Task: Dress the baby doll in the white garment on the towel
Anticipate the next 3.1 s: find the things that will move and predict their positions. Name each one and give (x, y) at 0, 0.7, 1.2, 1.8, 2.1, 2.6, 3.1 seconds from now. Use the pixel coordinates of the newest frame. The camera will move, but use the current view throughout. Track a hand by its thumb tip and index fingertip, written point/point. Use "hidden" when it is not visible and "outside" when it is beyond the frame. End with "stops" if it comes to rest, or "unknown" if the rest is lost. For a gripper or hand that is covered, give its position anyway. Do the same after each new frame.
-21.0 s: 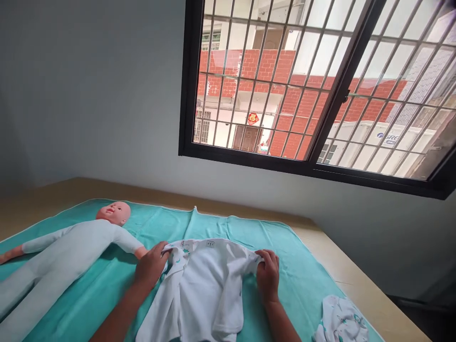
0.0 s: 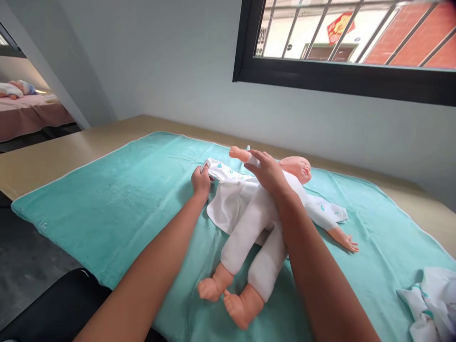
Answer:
white baby shirt with teal prints: (227, 199) (223, 207) (230, 204) (238, 199) (236, 197) (244, 199) (237, 193)
baby doll with white cloth body: (272, 201) (269, 208) (284, 202) (271, 202) stops
left hand: (206, 165)/(208, 174) (225, 171)/(222, 178) (247, 176)/(250, 174) (247, 178)/(242, 165) (245, 176)/(243, 163) (254, 190)/(264, 173) (240, 177)/(241, 176)
right hand: (247, 164)/(247, 152) (240, 181)/(245, 183) (247, 175)/(248, 173) (264, 182)/(263, 173) (258, 181)/(259, 173) (262, 178)/(257, 176) (264, 176)/(261, 173)

